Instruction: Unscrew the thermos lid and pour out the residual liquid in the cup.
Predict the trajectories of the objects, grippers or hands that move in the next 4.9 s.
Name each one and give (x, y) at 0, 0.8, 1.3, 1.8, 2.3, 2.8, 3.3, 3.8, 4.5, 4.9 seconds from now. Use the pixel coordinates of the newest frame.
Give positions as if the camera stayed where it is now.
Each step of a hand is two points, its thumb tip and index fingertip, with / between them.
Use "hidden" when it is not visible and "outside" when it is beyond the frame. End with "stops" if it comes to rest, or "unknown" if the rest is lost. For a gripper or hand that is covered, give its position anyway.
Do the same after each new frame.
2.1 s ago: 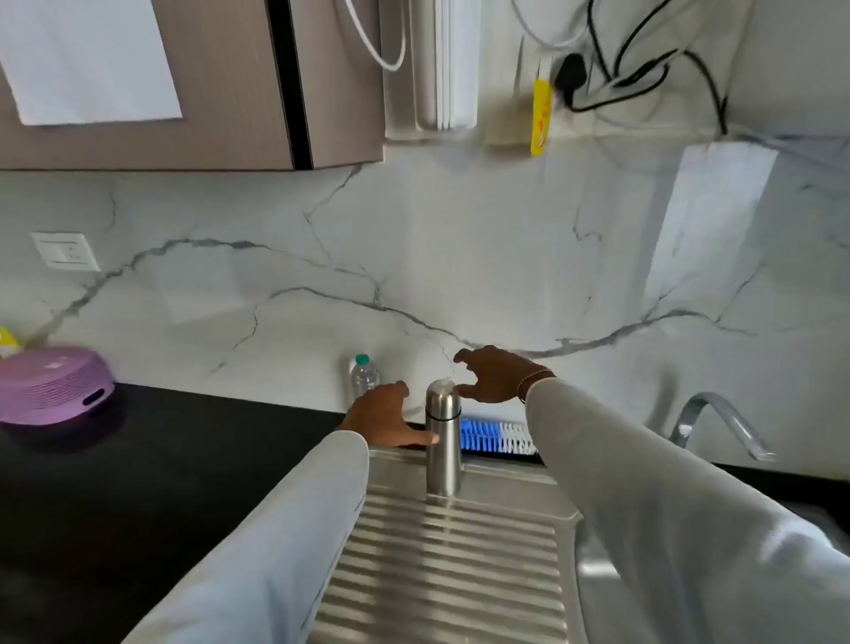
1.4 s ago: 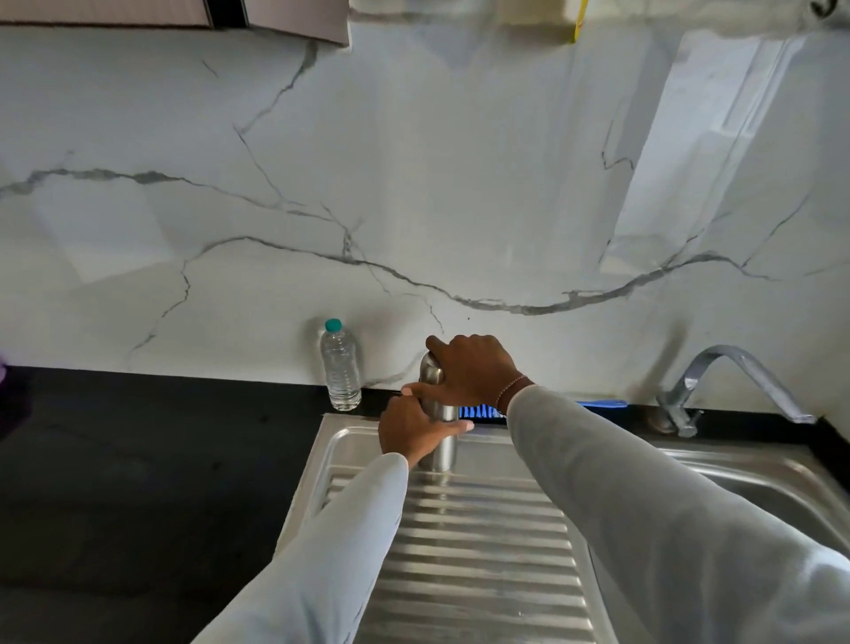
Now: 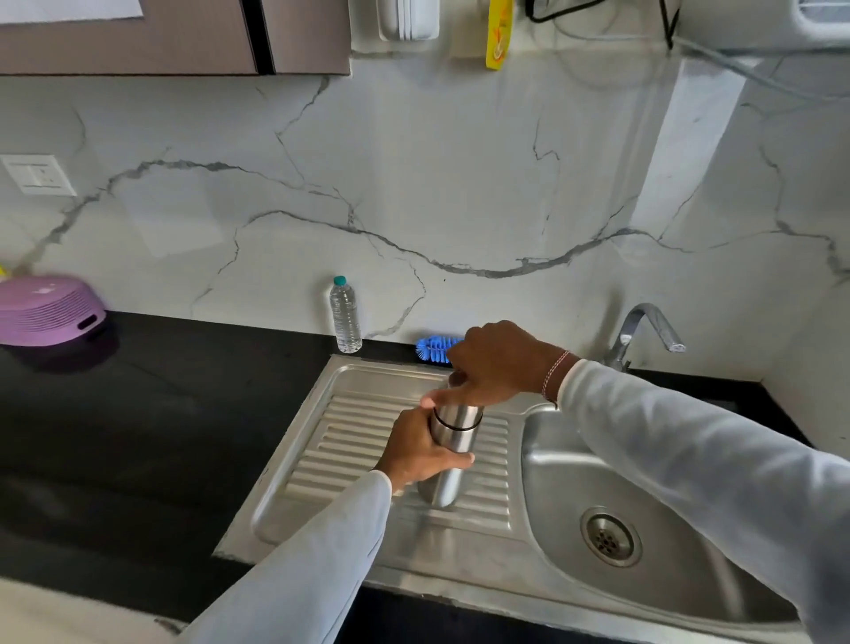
steel thermos body: (448, 463) (460, 496) (442, 495) (438, 497) (433, 490) (407, 490) (403, 491) (400, 497) stops
steel cup lid: (460, 401) (472, 428) (450, 432) (433, 431) (473, 403) (454, 446) (436, 444) (435, 455) stops
black thermos stopper: hidden hidden hidden hidden (432, 422) (403, 425) (398, 434) (397, 439) (392, 438) (392, 432)
left hand: (472, 463)/(459, 424) (486, 489)/(467, 460) (468, 491)/(453, 453) (461, 491)/(445, 464) (456, 488)/(438, 461) (428, 488)/(409, 460) (422, 494)/(405, 463) (421, 496)/(406, 465) (419, 500)/(402, 473) (421, 501)/(406, 465)
right hand: (432, 405)/(468, 371) (446, 450)/(490, 418) (418, 436)/(461, 411) (408, 445)/(450, 406) (475, 432)/(466, 377) (443, 475)/(455, 437) (428, 472)/(443, 428) (359, 411)/(402, 406) (388, 461)/(375, 429) (364, 442)/(416, 401)

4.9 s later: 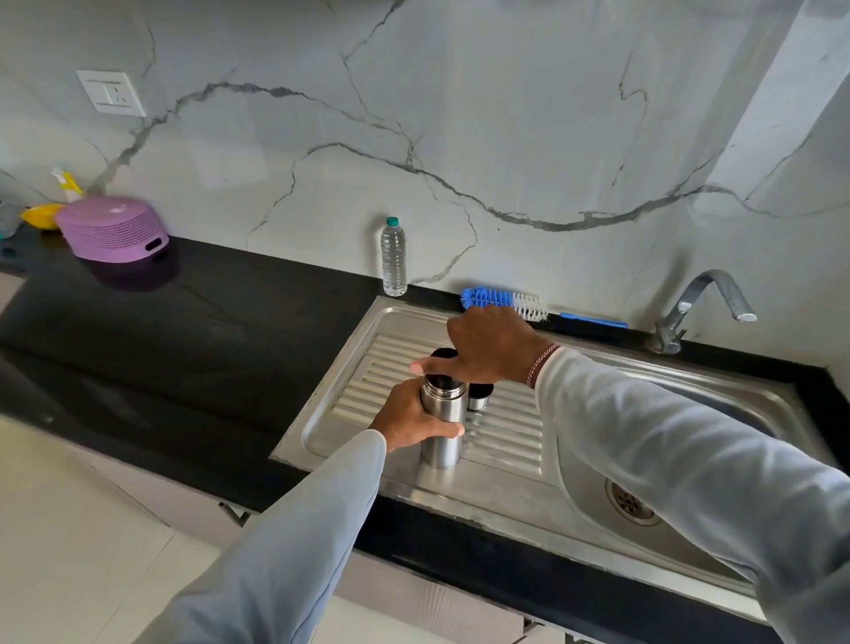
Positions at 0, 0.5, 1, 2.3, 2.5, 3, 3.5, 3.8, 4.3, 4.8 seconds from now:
steel thermos body: (442, 428) (442, 428) (442, 430) (443, 425) (444, 423) (435, 416) (408, 406) (392, 403) (400, 390) (567, 405)
black thermos stopper: (445, 365) (443, 363) (442, 367) (458, 354) (472, 352) (475, 347) (456, 379) (437, 407) (431, 409) (431, 409)
left hand: (463, 434)/(451, 401) (462, 435)/(450, 405) (461, 435)/(450, 407) (462, 436)/(449, 404) (463, 433)/(450, 401) (457, 426)/(443, 395) (429, 413)/(411, 386) (411, 413)/(395, 385) (425, 397)/(408, 376) (598, 420)/(572, 379)
right hand: (419, 370)/(469, 340) (429, 389)/(454, 332) (434, 400)/(439, 323) (467, 378)/(448, 340) (478, 375)/(466, 331) (474, 371)/(471, 342) (443, 393)/(459, 376) (428, 414)/(440, 407) (431, 433)/(440, 378) (547, 420)/(583, 379)

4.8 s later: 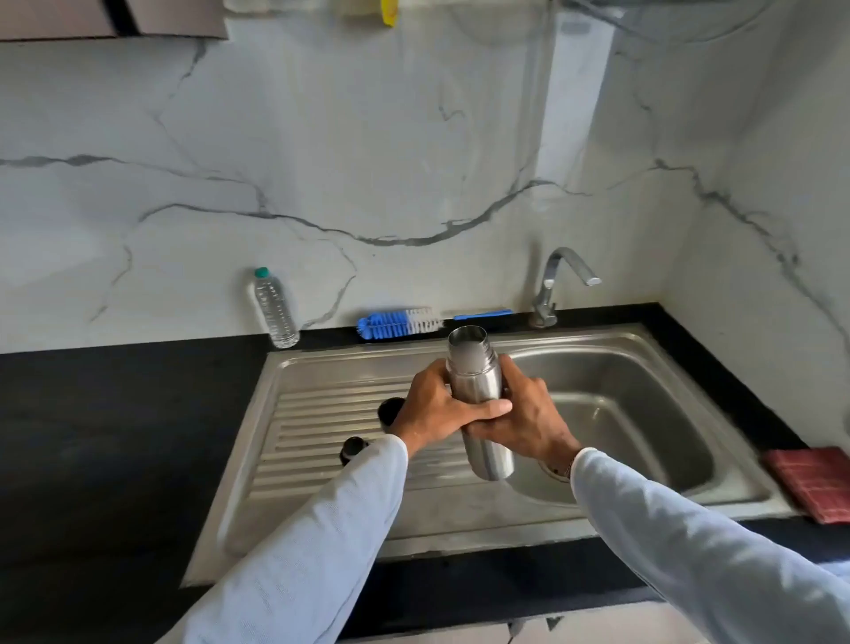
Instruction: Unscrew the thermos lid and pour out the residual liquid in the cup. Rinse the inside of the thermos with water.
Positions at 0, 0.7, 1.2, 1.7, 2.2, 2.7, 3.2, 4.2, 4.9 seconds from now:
steel thermos body: (479, 406) (656, 418) (654, 424) (664, 409) (651, 391) (633, 377) (624, 388) (580, 359) (585, 343)
chrome tap handle: (547, 315) (547, 315) (547, 315) (547, 315) (547, 315) (547, 315) (547, 315) (565, 306) (546, 312)
left hand: (508, 412)/(477, 380) (542, 432)/(517, 406) (540, 430)/(522, 396) (534, 428)/(517, 400) (531, 424)/(514, 393) (518, 412)/(504, 386) (519, 397)/(506, 378) (611, 347)/(584, 335) (610, 333)/(584, 318)
right hand: (467, 427)/(486, 377) (651, 441)/(643, 388) (664, 452)/(649, 410) (662, 432)/(647, 401) (640, 405)/(619, 379) (608, 386)/(601, 378) (607, 395)/(598, 378) (575, 304)/(574, 302) (553, 312)/(551, 313)

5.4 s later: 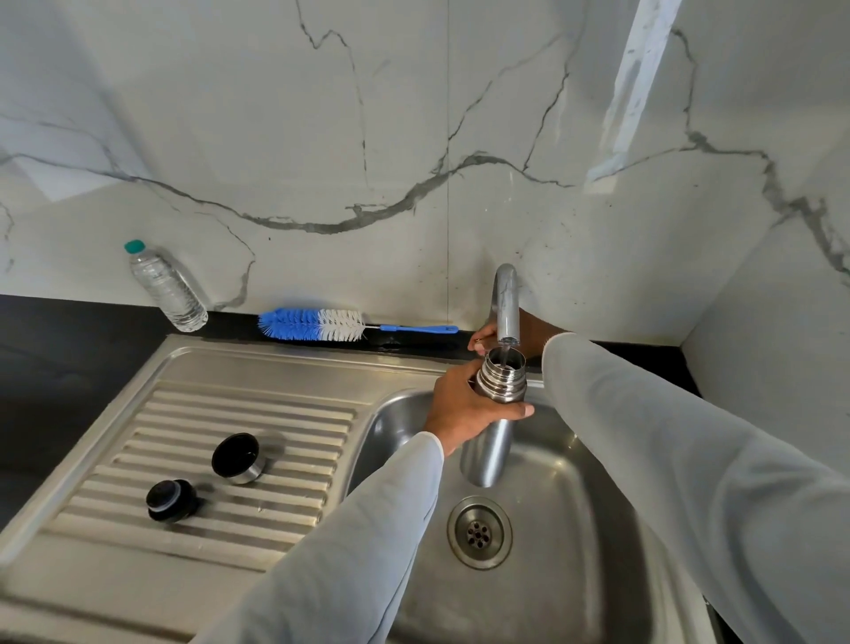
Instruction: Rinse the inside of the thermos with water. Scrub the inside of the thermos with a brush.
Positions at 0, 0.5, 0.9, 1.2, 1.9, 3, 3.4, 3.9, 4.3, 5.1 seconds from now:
steel thermos body: (493, 418) (491, 419) (491, 417) (491, 417) (492, 417) (356, 395) (338, 386) (335, 398) (339, 405) (355, 378)
blue and white bottle brush: (352, 325) (352, 325) (352, 325) (352, 325) (352, 325) (353, 324) (355, 329) (394, 273) (467, 319) (538, 324)
left hand: (531, 414)/(510, 382) (531, 415)/(509, 380) (529, 414)/(508, 378) (529, 416)/(510, 380) (527, 417)/(510, 382) (387, 385)/(371, 352) (368, 376)/(356, 343) (368, 399)/(367, 362) (377, 417)/(375, 373) (393, 402)/(390, 352)
right hand: (467, 348)/(484, 350) (466, 354)/(471, 353) (467, 349)/(477, 356) (466, 350)/(478, 356) (476, 348)/(493, 358) (402, 334)/(404, 315) (415, 348)/(408, 334) (451, 285)/(456, 278) (606, 323)/(598, 305) (672, 294)/(640, 274)

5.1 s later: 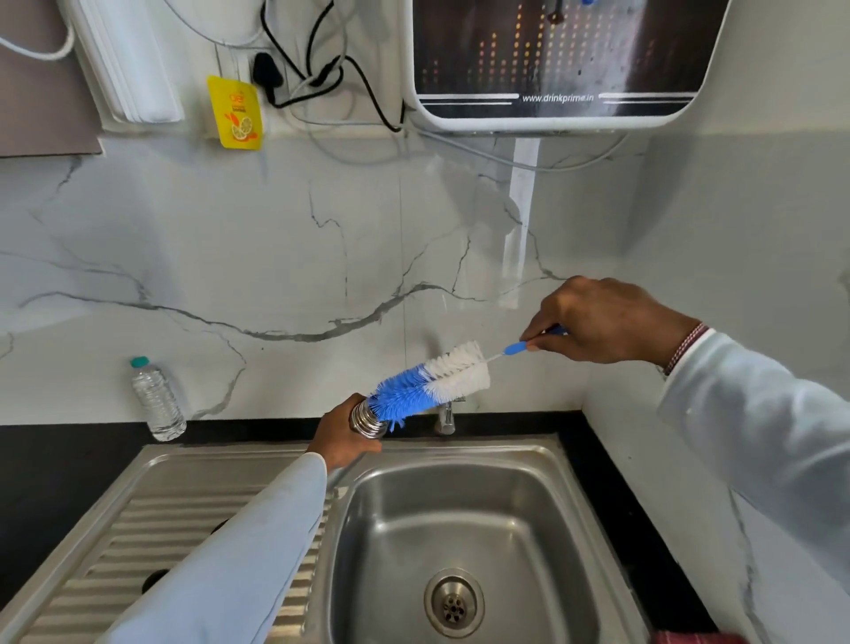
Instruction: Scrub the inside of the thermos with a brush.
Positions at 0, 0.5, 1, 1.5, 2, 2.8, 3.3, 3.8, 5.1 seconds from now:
steel thermos body: (348, 440) (345, 438) (317, 445) (321, 448) (359, 462) (398, 467) (405, 475) (409, 481) (426, 491)
blue and white bottle brush: (471, 367) (465, 374) (446, 390) (406, 422) (407, 451) (445, 467) (456, 471) (455, 470) (466, 485)
left hand: (379, 455)/(374, 418) (372, 458)/(367, 422) (343, 470)/(340, 433) (359, 473)/(359, 431) (397, 491)/(399, 444) (436, 504)/(436, 459) (444, 507)/(443, 459) (447, 511)/(446, 458) (458, 529)/(458, 480)
right hand: (527, 339)/(514, 334) (500, 342)/(484, 337) (487, 370)/(478, 357) (463, 394)/(456, 395) (461, 432)/(457, 435) (473, 459)/(477, 478) (512, 472)/(521, 465) (505, 462)/(514, 450) (496, 471)/(524, 483)

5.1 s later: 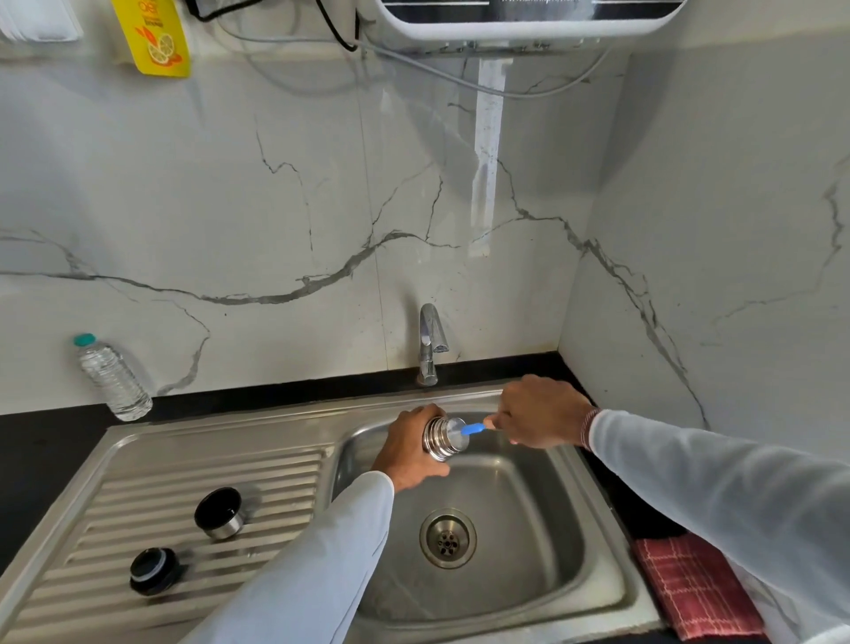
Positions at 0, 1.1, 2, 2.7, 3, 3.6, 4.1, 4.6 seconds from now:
steel thermos body: (417, 442) (393, 423) (369, 425) (372, 432) (382, 423) (390, 440) (376, 448) (369, 442)
blue and white bottle brush: (460, 433) (454, 422) (438, 436) (434, 449) (451, 427) (458, 434) (440, 448) (436, 440)
left hand: (451, 474)/(447, 428) (429, 456)/(431, 405) (410, 463)/(415, 409) (413, 467)/(416, 418) (423, 456)/(425, 404) (432, 467)/(429, 420) (417, 478)/(416, 425) (413, 469)/(410, 422)
right hand: (487, 416)/(515, 424) (497, 428)/(502, 424) (465, 433)/(495, 453) (462, 436)/(482, 466) (491, 436)/(506, 429) (496, 436)/(516, 430) (469, 436)/(505, 466) (474, 435)/(493, 433)

